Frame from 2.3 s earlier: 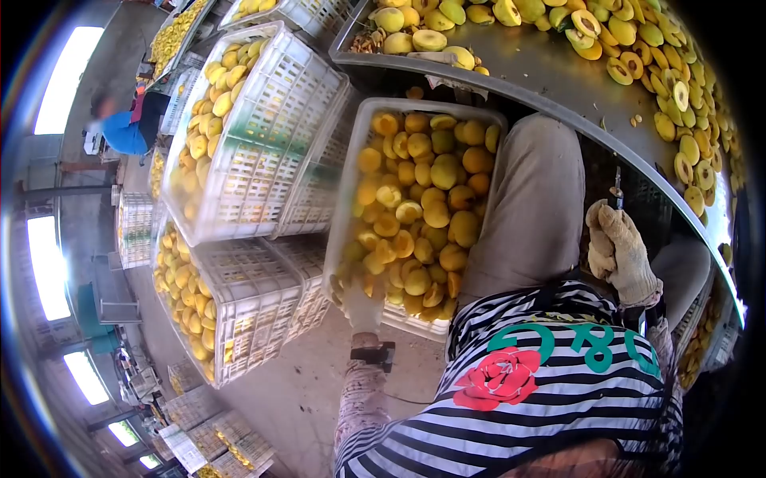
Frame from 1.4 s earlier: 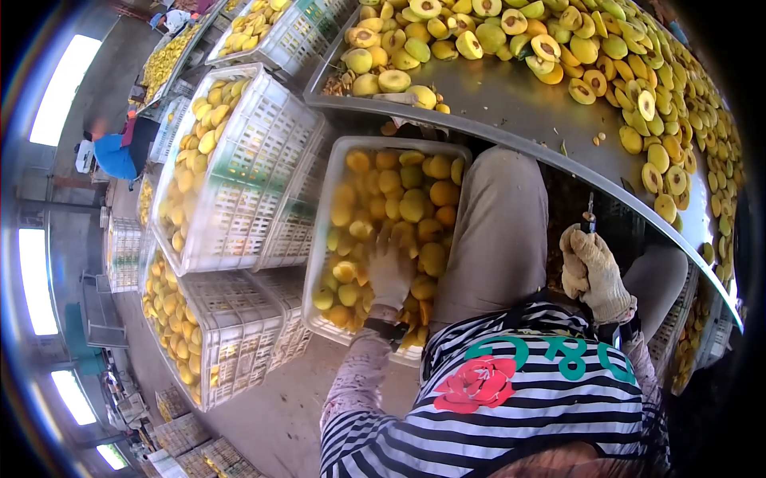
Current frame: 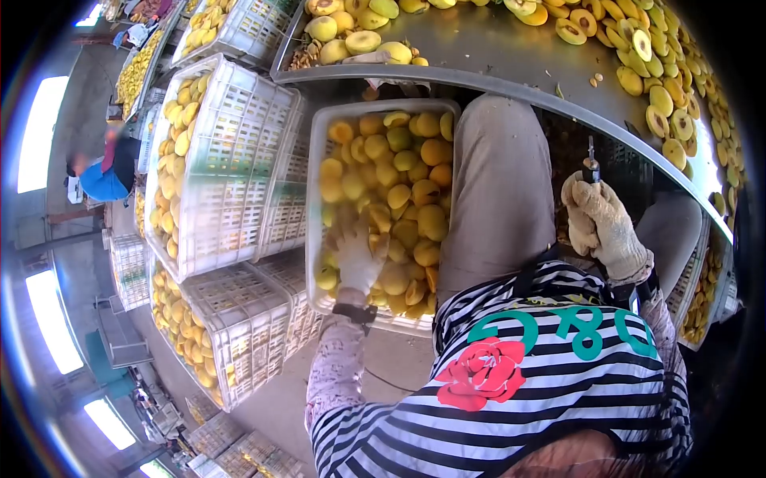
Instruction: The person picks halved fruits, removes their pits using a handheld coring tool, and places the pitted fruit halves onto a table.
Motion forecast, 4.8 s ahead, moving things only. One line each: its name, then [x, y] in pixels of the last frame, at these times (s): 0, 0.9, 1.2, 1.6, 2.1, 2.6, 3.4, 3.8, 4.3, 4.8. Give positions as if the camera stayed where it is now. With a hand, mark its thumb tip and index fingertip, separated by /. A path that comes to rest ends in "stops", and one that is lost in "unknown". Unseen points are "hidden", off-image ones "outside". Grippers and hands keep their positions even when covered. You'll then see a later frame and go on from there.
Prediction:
white plastic crate of peach halves: [383, 213] [383, 213] [383, 213] [383, 213] [383, 213] [383, 213] [383, 213] [383, 213] [388, 202] [390, 193]
coring tool with wooden handle: [590, 167] [613, 180] [590, 158] [603, 168] [594, 166] [587, 173] [594, 168] [589, 155] [603, 155] [580, 156]
left hand: [392, 242]/[369, 209] [443, 187]/[426, 160] [440, 196]/[427, 168] [392, 189]/[372, 167] [387, 215]/[377, 206] [342, 219]/[322, 211] [360, 240]/[347, 228] [333, 199]/[322, 191] [338, 140]/[330, 134] [394, 158]/[367, 129]
right hand: [578, 185]/[570, 199] [598, 191]/[588, 190] [572, 170]/[568, 175] [586, 186]/[591, 192] [582, 180]/[580, 192] [569, 186]/[576, 205] [580, 181]/[577, 190] [576, 168]/[577, 181] [589, 165]/[591, 179] [567, 169]/[564, 182]

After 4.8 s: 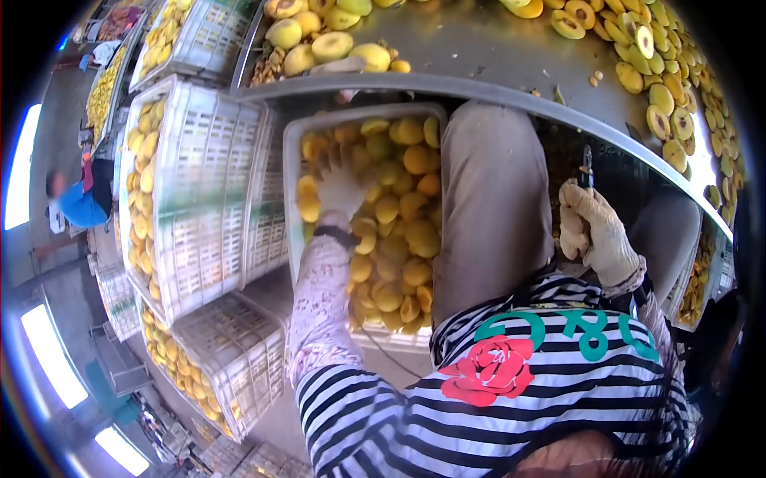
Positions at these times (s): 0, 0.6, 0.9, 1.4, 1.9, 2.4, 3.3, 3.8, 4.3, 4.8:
coring tool with wooden handle: [586, 174] [590, 189] [586, 205] [661, 194] [645, 168] [617, 195] [623, 189] [628, 190] [628, 189] [617, 191]
yellow peach half: hidden hidden hidden outside [607, 146] [617, 173] [661, 157] [662, 162] [665, 164] [677, 168]
left hand: [376, 172]/[343, 141] [406, 282]/[378, 248] [393, 275]/[371, 250] outside [615, 171]/[607, 113] [614, 141]/[614, 134] [658, 138]/[658, 121] [658, 137]/[658, 151] [663, 138]/[658, 138] [680, 169]/[672, 142]
right hand: [573, 190]/[569, 203] [591, 207]/[574, 212] [579, 230]/[576, 230] [662, 213]/[648, 218] [637, 181]/[636, 149] [620, 208]/[600, 207] [622, 203]/[601, 213] [628, 205]/[602, 187] [631, 204]/[601, 174] [617, 209]/[591, 195]

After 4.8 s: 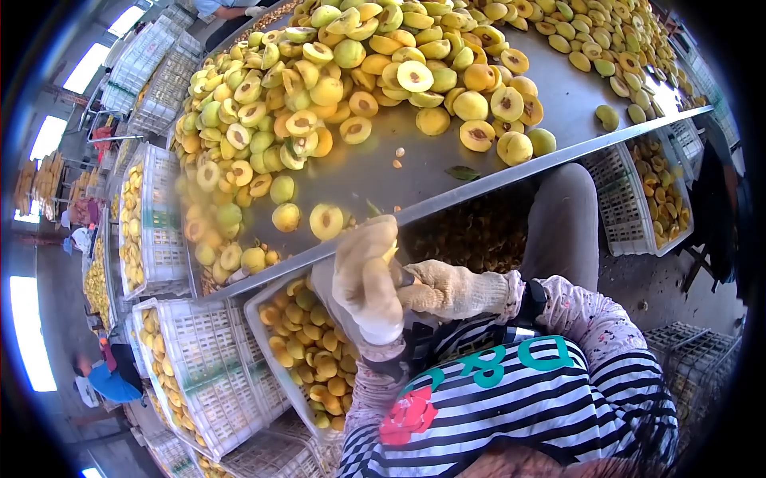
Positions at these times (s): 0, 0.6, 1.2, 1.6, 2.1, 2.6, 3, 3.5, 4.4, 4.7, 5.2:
coring tool with wooden handle: [405, 276] [404, 279] [407, 283] [404, 291] [414, 321] [424, 255] [411, 262] [447, 239] [413, 279] [430, 286] [436, 250]
yellow peach half: [388, 252] [385, 260] [394, 269] [397, 277] [384, 284] [291, 433] hidden hidden hidden hidden hidden
yellow peach half: [326, 221] [326, 221] [326, 221] [326, 221] [326, 221] [326, 221] [326, 221] [337, 214] [394, 262] [421, 257] [309, 351]
left hand: [376, 260]/[381, 229] [365, 247]/[389, 229] [389, 255]/[402, 259] [397, 259]/[408, 271] [355, 259]/[369, 276] [274, 434]/[285, 423] [344, 408]/[337, 407] [336, 213]/[330, 196] [366, 238]/[393, 245] [400, 230]/[421, 245] [287, 332]/[308, 332]
right hand: [395, 299]/[388, 293] [396, 305]/[399, 303] [398, 301]/[409, 300] [396, 308]/[414, 309] [427, 309]/[447, 334] [431, 260]/[434, 289] [412, 272]/[420, 295] [445, 256]/[450, 267] [400, 296]/[407, 286] [437, 278]/[454, 310] [445, 254]/[451, 287]

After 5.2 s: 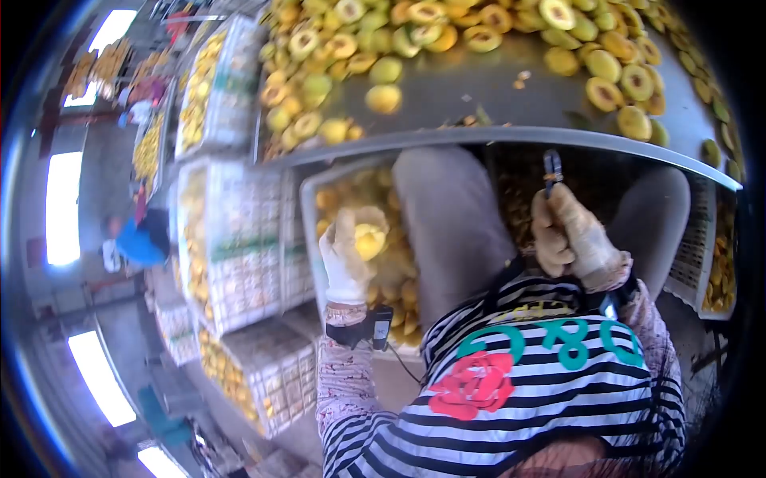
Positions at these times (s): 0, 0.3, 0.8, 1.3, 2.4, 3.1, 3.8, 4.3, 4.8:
coring tool with wooden handle: [552, 177] [517, 180] [549, 170] [508, 185] [517, 190] [515, 195] [516, 201] [508, 201] [503, 218]
yellow peach half: [383, 98] [383, 98] [383, 98] [469, 153] [472, 171] [497, 171] [521, 172] [506, 172] [495, 189]
left hand: [355, 209]/[375, 219] [396, 324]/[385, 314] [355, 108]/[355, 90] [442, 121]/[474, 115] [446, 137]/[470, 132] [482, 131]/[505, 143] [510, 139]/[537, 136] [504, 147]/[521, 130] [489, 168]/[524, 141]
right hand: [560, 184]/[551, 223] [525, 185]/[516, 221] [550, 180]/[543, 215] [506, 203]/[504, 221] [507, 205]/[507, 218] [506, 210]/[500, 215] [507, 217]/[503, 224] [500, 219]/[498, 239] [495, 235]/[515, 267]

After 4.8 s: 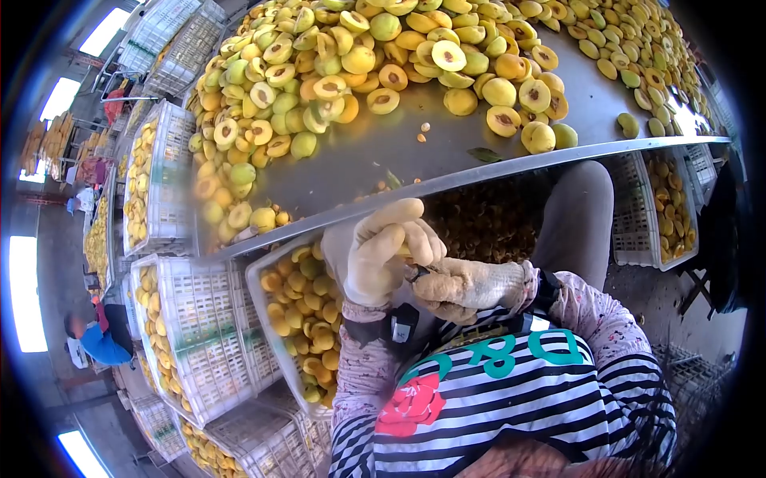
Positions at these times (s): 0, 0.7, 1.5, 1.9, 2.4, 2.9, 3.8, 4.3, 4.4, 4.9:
white plastic crate of peach halves: [304, 320] [304, 320] [304, 320] [304, 320] [304, 320] [312, 343] [314, 340] [315, 340] [321, 334] [306, 334]
coring tool with wooden handle: [420, 272] [451, 274] [503, 191] [492, 192] [471, 198] [470, 181] [393, 180] [385, 176] stops
yellow peach half: [405, 251] [428, 233] [422, 249] hidden hidden hidden hidden hidden hidden hidden
left hand: [391, 237]/[417, 205] [405, 192]/[417, 163] [401, 218]/[419, 206] [279, 301]/[279, 290] [325, 317]/[302, 311] [311, 412]/[309, 416] [354, 402]/[349, 404] [353, 404]/[349, 407] [355, 402]/[350, 405] [311, 366]/[298, 368]
right hand: [416, 289]/[443, 310] [475, 252]/[484, 302] [486, 212]/[485, 222] [465, 218]/[467, 225] [441, 224]/[445, 230] [449, 213]/[454, 222] [365, 168]/[367, 152] outside outside [388, 198]/[397, 181]

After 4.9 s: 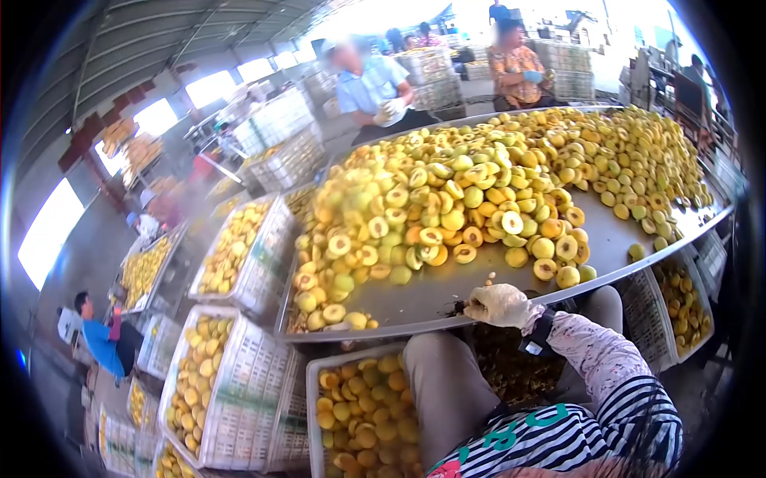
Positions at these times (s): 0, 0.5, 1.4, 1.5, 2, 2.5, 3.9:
white plastic crate of peach halves: [369, 418] [369, 418] [367, 421] [365, 425] outside outside hidden
left hand: [354, 451]/[338, 451] [368, 394]/[344, 383] [369, 347]/[366, 345] [367, 350]/[365, 350] [371, 414]/[369, 418] outside [390, 322]/[392, 313]
right hand: [470, 312]/[474, 304] [470, 311]/[477, 304] [465, 304]/[478, 302] [466, 304]/[479, 303] [470, 304]/[477, 301] [478, 300]/[480, 291] [488, 283]/[491, 279]

